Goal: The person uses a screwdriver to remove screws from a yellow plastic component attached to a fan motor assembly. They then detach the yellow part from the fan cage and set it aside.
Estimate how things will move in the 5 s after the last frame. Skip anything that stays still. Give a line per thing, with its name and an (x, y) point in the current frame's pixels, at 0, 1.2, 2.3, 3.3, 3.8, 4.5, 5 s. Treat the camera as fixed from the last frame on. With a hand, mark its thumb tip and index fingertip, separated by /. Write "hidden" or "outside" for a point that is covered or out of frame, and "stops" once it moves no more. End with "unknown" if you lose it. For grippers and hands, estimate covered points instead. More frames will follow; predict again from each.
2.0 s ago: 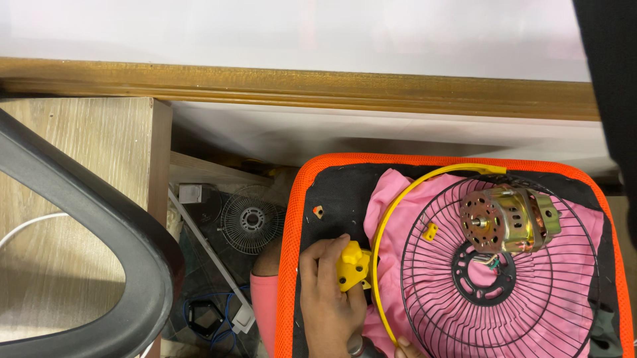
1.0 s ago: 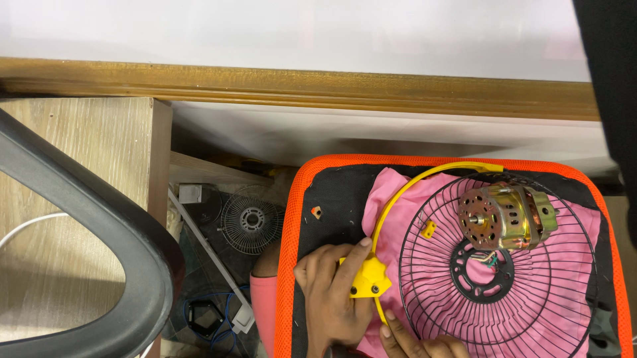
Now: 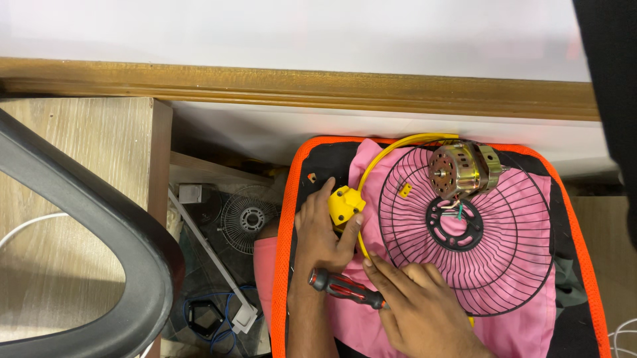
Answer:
yellow plastic mount cover: (345, 205) (348, 213) (345, 216) (348, 217) (347, 221) stops
left hand: (359, 218)/(333, 182) (353, 220)/(347, 190) (356, 231)/(348, 193) (353, 230)/(350, 195) (353, 233)/(350, 197) (357, 235)/(354, 197) (360, 234)/(355, 198)

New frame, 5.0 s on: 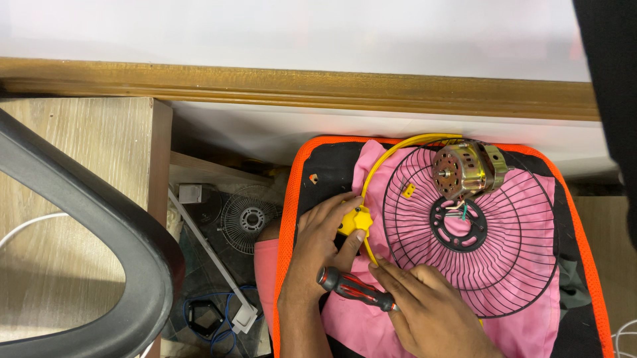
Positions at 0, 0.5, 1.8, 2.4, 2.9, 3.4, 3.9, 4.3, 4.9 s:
red and black screwdriver: (364, 291) (364, 291) (363, 286) (363, 284) (362, 285) (362, 286) (362, 286) (362, 287) (350, 291)
left hand: (364, 235)/(359, 199) (362, 238)/(363, 203) (353, 210)/(359, 197) (347, 193)/(353, 199) (350, 201)/(354, 196) (343, 214)/(354, 198) (343, 223)/(356, 200) (345, 230)/(355, 199) (356, 233)/(355, 198)

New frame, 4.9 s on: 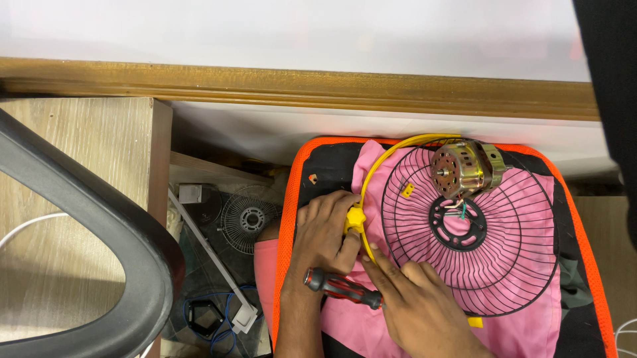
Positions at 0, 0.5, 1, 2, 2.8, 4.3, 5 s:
left hand: (356, 232)/(355, 196) (351, 236)/(355, 197) (348, 230)/(358, 198) (367, 216)/(354, 190) (371, 218)/(343, 195) (387, 223)/(359, 204) (381, 224)/(356, 207)
right hand: (389, 299)/(372, 258) (381, 294)/(367, 259) (382, 294)/(367, 261) (390, 302)/(374, 268) (388, 300)/(372, 271) (385, 301)/(373, 269) (385, 302)/(370, 266)

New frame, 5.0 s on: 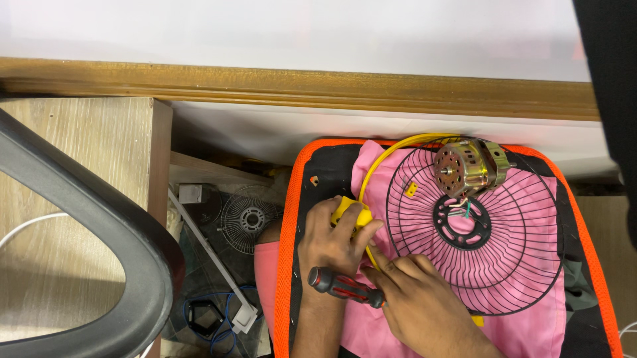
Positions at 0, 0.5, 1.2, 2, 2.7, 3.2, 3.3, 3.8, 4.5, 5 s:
yellow plastic mount cover: (352, 213) (357, 218) (350, 224) (343, 224) (341, 230) (343, 224) (344, 224) (340, 238) (343, 238) (336, 241)
curved yellow plastic bracket: (360, 217) (360, 216) (359, 216) (345, 223) stops
red and black screwdriver: (353, 290) (354, 288) (346, 295) (343, 303) (341, 314) (348, 310) (348, 309) (345, 317) stops
left hand: (381, 224)/(357, 206) (384, 224)/(361, 208) (377, 223)/(353, 208) (335, 217)/(338, 207) (339, 220)/(340, 212) (335, 221)/(339, 206) (335, 221)/(339, 204) (332, 253)/(345, 211) (357, 258)/(346, 216) (345, 261)/(345, 223)
right hand: (385, 302)/(370, 266) (386, 299)/(370, 269) (390, 306)/(370, 269) (393, 313)/(368, 256) (386, 315)/(368, 271) stops

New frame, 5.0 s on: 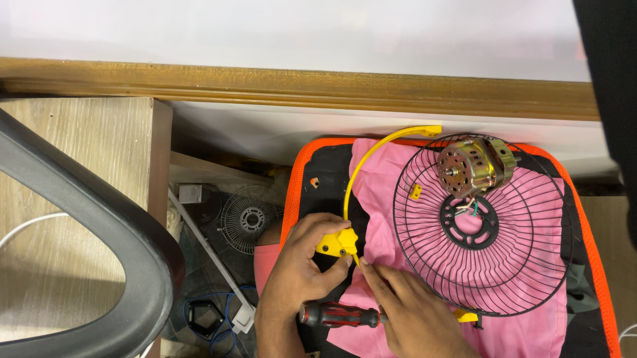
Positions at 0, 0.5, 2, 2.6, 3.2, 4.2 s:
yellow plastic mount cover: (337, 242) (344, 244) (343, 240) (348, 229) (346, 195) (347, 185)
red and black screwdriver: (346, 315) (348, 315) (353, 322) (361, 312) (364, 289) (363, 287)
left hand: (347, 262)/(346, 224) (339, 249)/(351, 227) (353, 257)/(343, 218) (359, 242)/(345, 202) (357, 209)/(341, 174) (342, 193)/(346, 168)
right hand: (386, 312)/(369, 262) (390, 314)/(370, 262) (392, 318)/(365, 257) (402, 310)/(377, 261) (396, 306)/(377, 260) (395, 306)/(374, 256)

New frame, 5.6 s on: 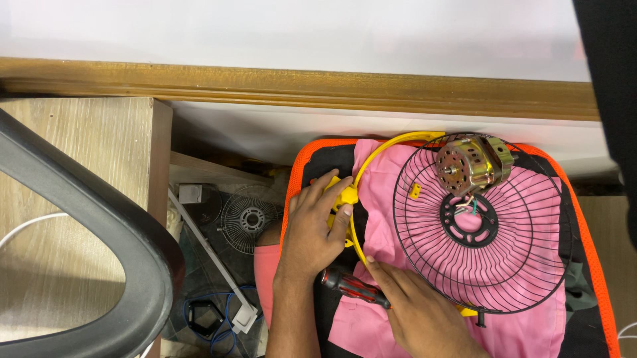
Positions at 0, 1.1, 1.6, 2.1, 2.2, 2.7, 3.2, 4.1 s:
yellow plastic mount cover: (343, 194) (343, 202) (332, 190) (351, 200) (347, 202) (346, 207) (350, 198) (348, 193)
curved yellow plastic bracket: (352, 228) (354, 228) (352, 228) (349, 243) (349, 245) (351, 248) (349, 240) (350, 237)
red and black screwdriver: (361, 290) (362, 289) (361, 292) (364, 314) (364, 318) (369, 324) (369, 312) (463, 197)
left hand: (351, 206)/(347, 178) (359, 213)/(351, 186) (342, 200)/(336, 174) (343, 197)/(358, 183) (337, 203)/(358, 186) (336, 200)/(346, 176) (341, 185)/(343, 174) (340, 185)/(343, 170)
right hand: (395, 307)/(374, 259) (394, 306)/(375, 257) (398, 311)/(375, 259) (400, 325)/(371, 274) (400, 325)/(370, 275) (404, 330)/(368, 278) (402, 326)/(369, 268) (438, 219)/(427, 223)

